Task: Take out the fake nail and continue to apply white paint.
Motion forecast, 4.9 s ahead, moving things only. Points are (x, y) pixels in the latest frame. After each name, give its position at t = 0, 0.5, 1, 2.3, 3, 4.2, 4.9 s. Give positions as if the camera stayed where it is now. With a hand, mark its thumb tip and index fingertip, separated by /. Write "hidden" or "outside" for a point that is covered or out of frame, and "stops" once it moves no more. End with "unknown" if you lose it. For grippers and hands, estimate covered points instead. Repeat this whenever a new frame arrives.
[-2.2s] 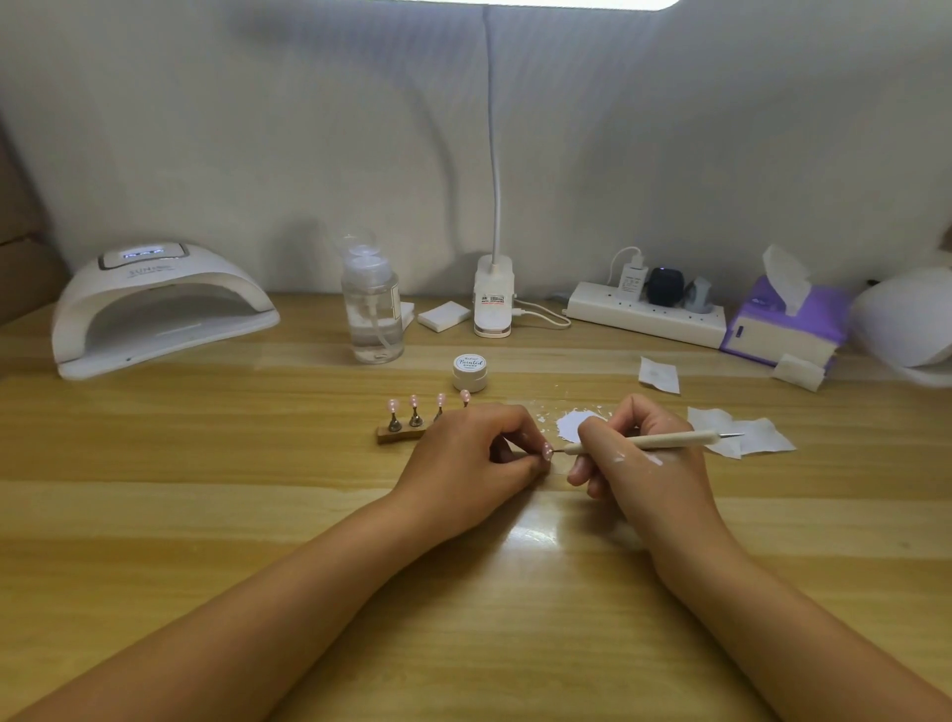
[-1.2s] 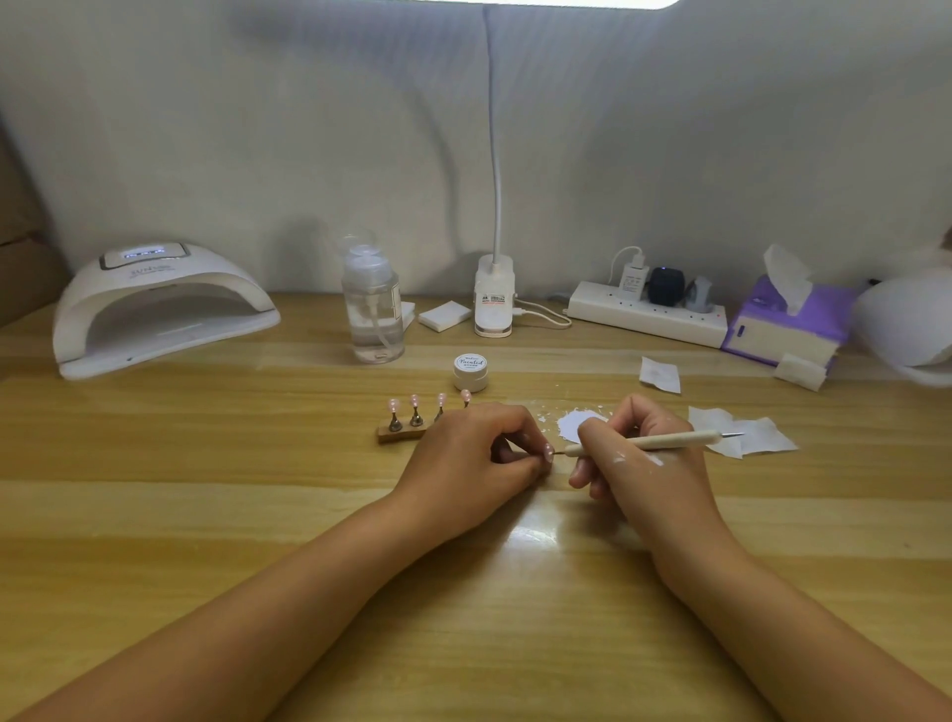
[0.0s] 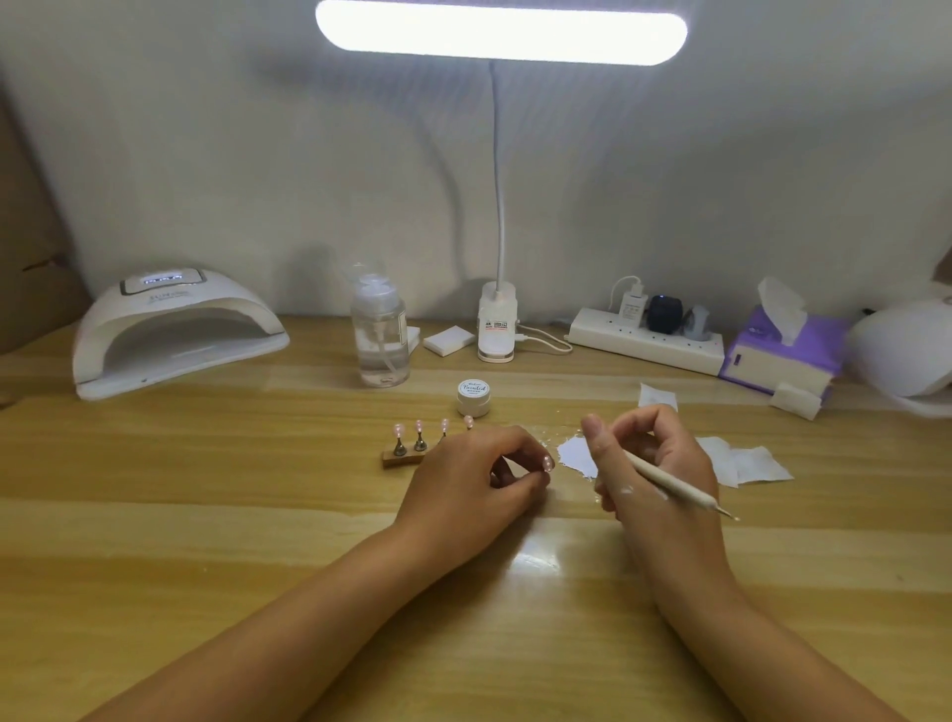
white dotting pen: (660, 478) (654, 481) (603, 469) (583, 459) (583, 458) (574, 459) (555, 469)
wooden holder with fake nails: (422, 456) (422, 456) (422, 456) (444, 450) (480, 454) stops
pink fake nail on metal stand: (546, 464) (541, 452) (545, 447) (544, 453) (536, 444) (538, 453) (540, 458)
pink fake nail on metal stand: (469, 423) (469, 423) hidden (471, 430) (506, 446) (512, 454) (519, 453)
left hand: (546, 476)/(553, 468) (544, 468)/(540, 445) (536, 461)/(546, 442) (420, 460)/(398, 423) (443, 459)/(441, 436) (447, 469)/(446, 445) (454, 465)/(451, 440)
right hand: (586, 416)/(608, 441) (600, 412)/(590, 428) (540, 469)/(571, 418) (537, 473)/(562, 415) (537, 458)/(564, 409) (529, 460)/(559, 415) (512, 471)/(536, 425)

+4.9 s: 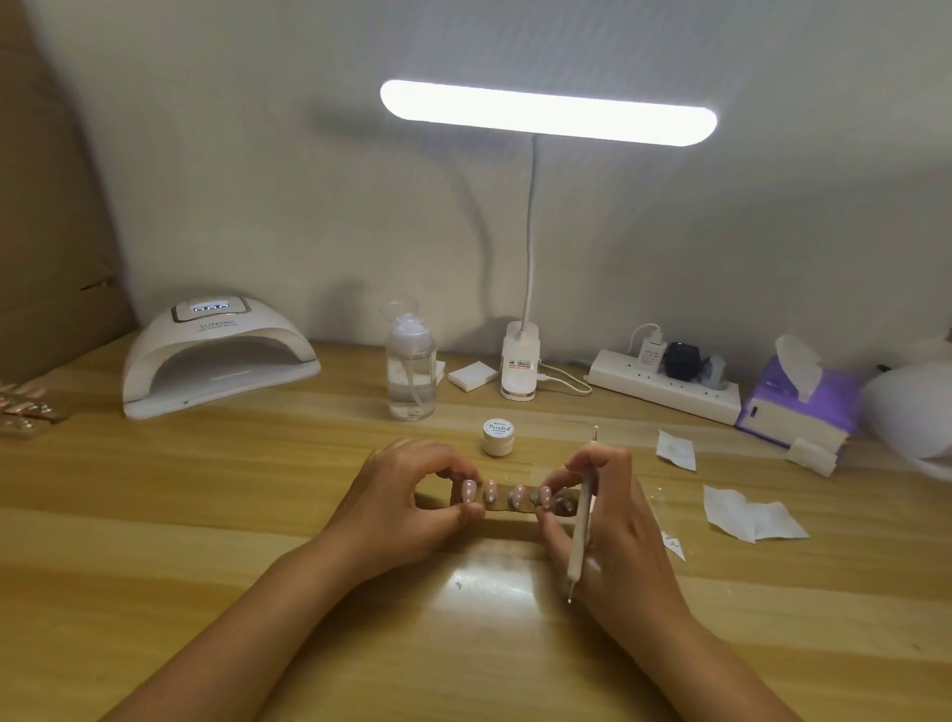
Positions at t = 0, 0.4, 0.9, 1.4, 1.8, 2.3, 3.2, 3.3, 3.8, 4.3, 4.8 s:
white dotting pen: (582, 518) (574, 523) (569, 529) (570, 533) (631, 521) (621, 535) (619, 533) (619, 533) (619, 533) (612, 535) (624, 535)
wooden holder with fake nails: (515, 499) (477, 479) (454, 478) stops
pink fake nail on metal stand: (565, 505) (521, 473) (496, 464) stops
pink fake nail on metal stand: (544, 497) (537, 500) (536, 508) (521, 500) (527, 516) stops
left hand: (483, 507)/(481, 482) (453, 480)/(443, 465) (476, 491)/(475, 445) (517, 519)/(535, 506) (515, 526)/(539, 516) stops
right hand: (538, 515)/(565, 476) (538, 523)/(554, 482) (526, 531)/(557, 481) (521, 532)/(562, 495) (564, 471)/(565, 494) (549, 509)/(565, 526) (552, 505)/(565, 527) (552, 503)/(566, 526) (551, 504)/(566, 527) (545, 495)/(562, 524) (556, 503)/(572, 524)

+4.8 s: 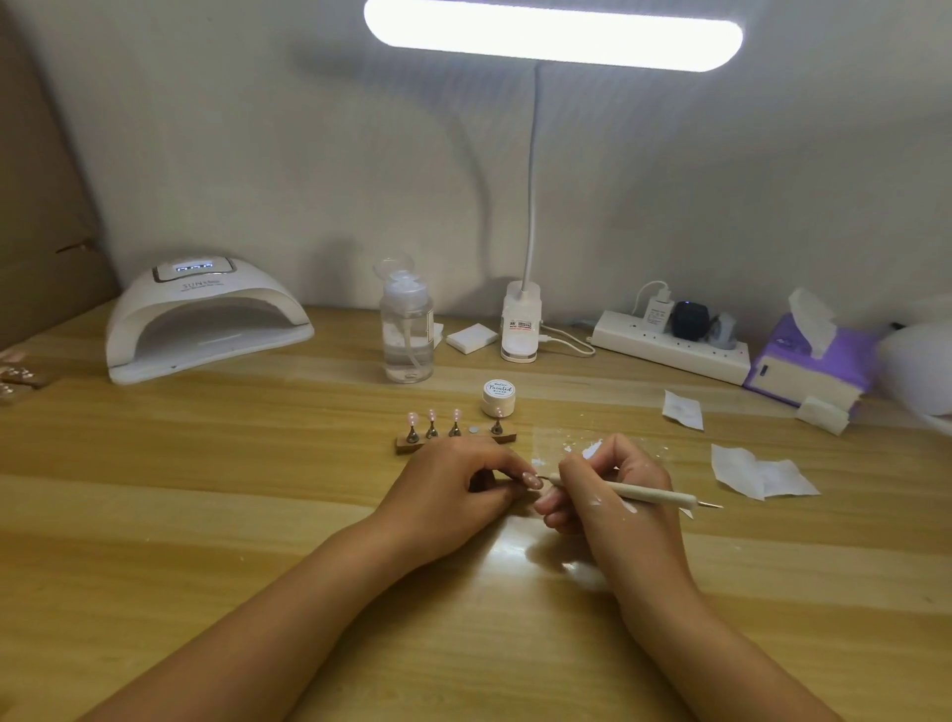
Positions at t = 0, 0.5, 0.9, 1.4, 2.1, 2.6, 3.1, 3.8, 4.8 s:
white dotting pen: (631, 491) (627, 491) (629, 492) (630, 491) (626, 492) (626, 492) (623, 492) (628, 492) (582, 471)
pink fake nail on metal stand: (531, 479) (531, 479) (530, 478) (531, 479) (529, 479) (529, 478) (531, 478) (530, 479) (527, 452)
left hand: (519, 488)/(542, 478) (520, 487)/(540, 476) (519, 487)/(540, 477) (520, 487)/(540, 480) (519, 487)/(541, 480) (518, 486)/(540, 478) (519, 487)/(540, 477) (520, 485)/(540, 479) (512, 471)/(538, 446)
right hand: (560, 460)/(577, 481) (557, 464)/(572, 483) (558, 474)/(577, 489) (561, 471)/(578, 488) (557, 474)/(574, 491) (558, 474)/(575, 489) (552, 459)/(569, 483) (557, 472)/(575, 489) (509, 473)/(551, 427)

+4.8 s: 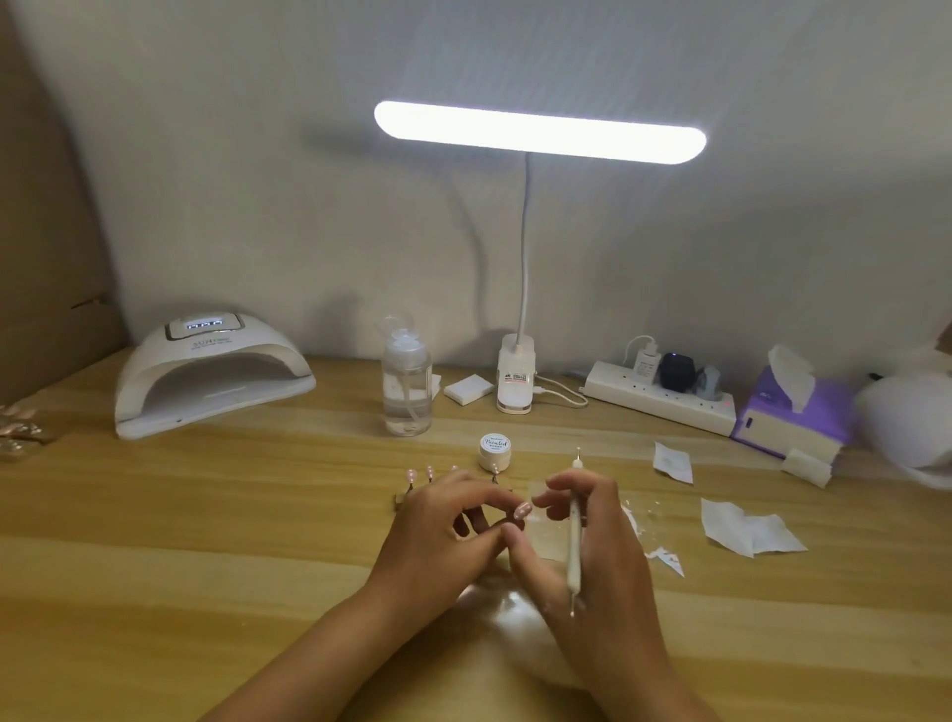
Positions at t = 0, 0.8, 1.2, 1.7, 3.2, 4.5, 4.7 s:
white dotting pen: (574, 533) (588, 530) (585, 532) (586, 531) (598, 519) (688, 476) (700, 532)
wooden holder with fake nails: (431, 481) (431, 481) (473, 499) (512, 512) (498, 495) (492, 518) (494, 519)
pink fake nail on metal stand: (494, 475) (494, 475) (516, 498) (560, 512) (540, 485) (535, 493) (536, 495)
pink fake nail on metal stand: (522, 512) (543, 506) (535, 506) (537, 504) (518, 482) (513, 493) (515, 495)
left hand: (507, 529)/(532, 506) (494, 514)/(467, 438) (449, 506)/(454, 480) (487, 524)/(493, 491) (472, 514)/(475, 485) (467, 513)/(462, 472) (471, 518)/(466, 477)
right hand: (504, 535)/(544, 490) (531, 527)/(560, 492) (531, 524)/(550, 496) (536, 521)/(551, 494) (560, 520)/(578, 480) (683, 448)/(653, 457) (670, 491)/(664, 492)

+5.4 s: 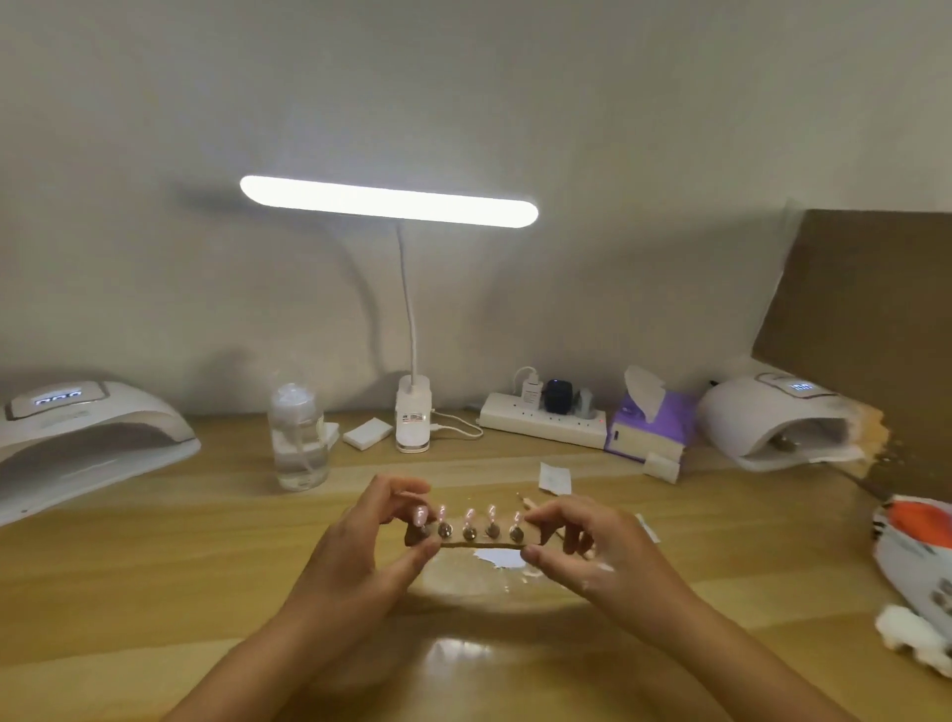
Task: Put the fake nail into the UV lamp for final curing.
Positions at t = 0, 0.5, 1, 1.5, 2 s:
wooden holder with fake nails: (470, 537) (810, 469) (831, 449) (826, 442) hidden
left hand: (438, 547)/(430, 496) (698, 530)/(699, 511) (744, 523)/(743, 520) (750, 521)/(749, 528) (741, 516)/(747, 523)
right hand: (519, 553)/(513, 531) (796, 480)/(804, 497) (826, 470)/(853, 484) (810, 459)/(821, 458) (791, 397)/(800, 387)

